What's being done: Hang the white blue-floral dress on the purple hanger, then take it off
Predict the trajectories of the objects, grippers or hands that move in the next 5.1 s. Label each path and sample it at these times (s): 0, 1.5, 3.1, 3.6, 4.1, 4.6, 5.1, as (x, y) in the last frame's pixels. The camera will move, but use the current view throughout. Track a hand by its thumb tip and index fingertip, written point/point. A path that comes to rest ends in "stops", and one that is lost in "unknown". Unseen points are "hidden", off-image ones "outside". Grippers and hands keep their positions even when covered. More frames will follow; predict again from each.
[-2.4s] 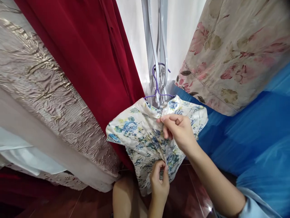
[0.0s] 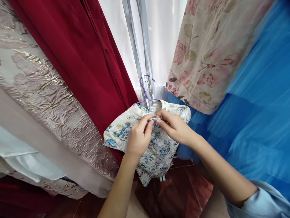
white blue-floral dress: (152, 142) (154, 142) (165, 166) (167, 174) (174, 168) (140, 153) (139, 147)
left hand: (151, 124)/(153, 117) (145, 116)/(148, 116) (160, 154)/(165, 158) (157, 171)/(156, 166) (137, 185)/(142, 186) (88, 155)/(97, 152) (93, 133)/(102, 127)
right hand: (158, 121)/(158, 121) (151, 125)/(157, 115) (167, 186)/(159, 165) (173, 169)/(166, 171) (188, 129)/(184, 127) (161, 123)/(158, 122) (163, 124)/(161, 127)

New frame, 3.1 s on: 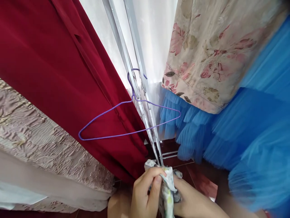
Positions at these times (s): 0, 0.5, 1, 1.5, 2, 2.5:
white blue-floral dress: (165, 185) (169, 193) (178, 187) (133, 170) (133, 161) (134, 163)
left hand: (159, 174)/(166, 177) (157, 191)/(155, 183) (132, 208)/(139, 207) (62, 181)/(75, 175) (73, 148)/(86, 138) (90, 117)/(102, 107)
right hand: (169, 208)/(159, 179) (176, 188)/(167, 188) (193, 135)/(186, 131) (159, 128)/(155, 126) (161, 130)/(159, 132) (158, 136)/(157, 141)

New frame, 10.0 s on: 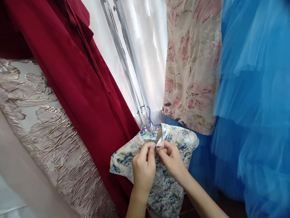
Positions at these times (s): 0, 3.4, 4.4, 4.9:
white blue-floral dress: (161, 170) (200, 208) (158, 199) (144, 194)
right hand: (156, 149)/(160, 153) (199, 176)/(200, 172) (166, 147)/(162, 149) (168, 158)/(161, 159)

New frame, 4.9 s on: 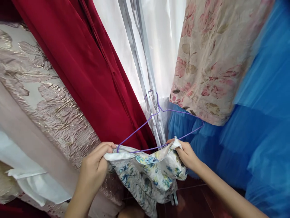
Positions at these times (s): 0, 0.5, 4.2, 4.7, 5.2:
white blue-floral dress: (150, 173) (155, 169) hidden (149, 165) (150, 163)
left hand: (105, 154)/(111, 156) (134, 128)/(137, 125) unknown
right hand: (174, 144)/(166, 144) (174, 150)/(164, 145) unknown

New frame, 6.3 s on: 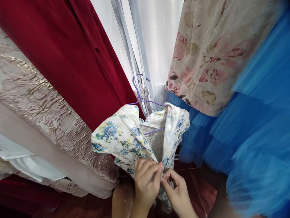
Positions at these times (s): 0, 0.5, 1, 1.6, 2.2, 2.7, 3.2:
white blue-floral dress: (140, 144) (154, 146) (150, 147) (147, 142) (149, 146) (150, 141) (158, 145)
left hand: (159, 166)/(163, 168) (149, 108)/(149, 110) (146, 121)/(148, 120) (141, 127)/(149, 124) (141, 121)/(151, 123) (100, 111)/(104, 114) (112, 138)/(111, 140)
right hand: (161, 179)/(165, 187) (166, 184)/(171, 192) (160, 151)/(158, 155) (145, 125)/(147, 131) (145, 123)/(149, 129) (159, 159)/(164, 169) (161, 172)/(164, 179)

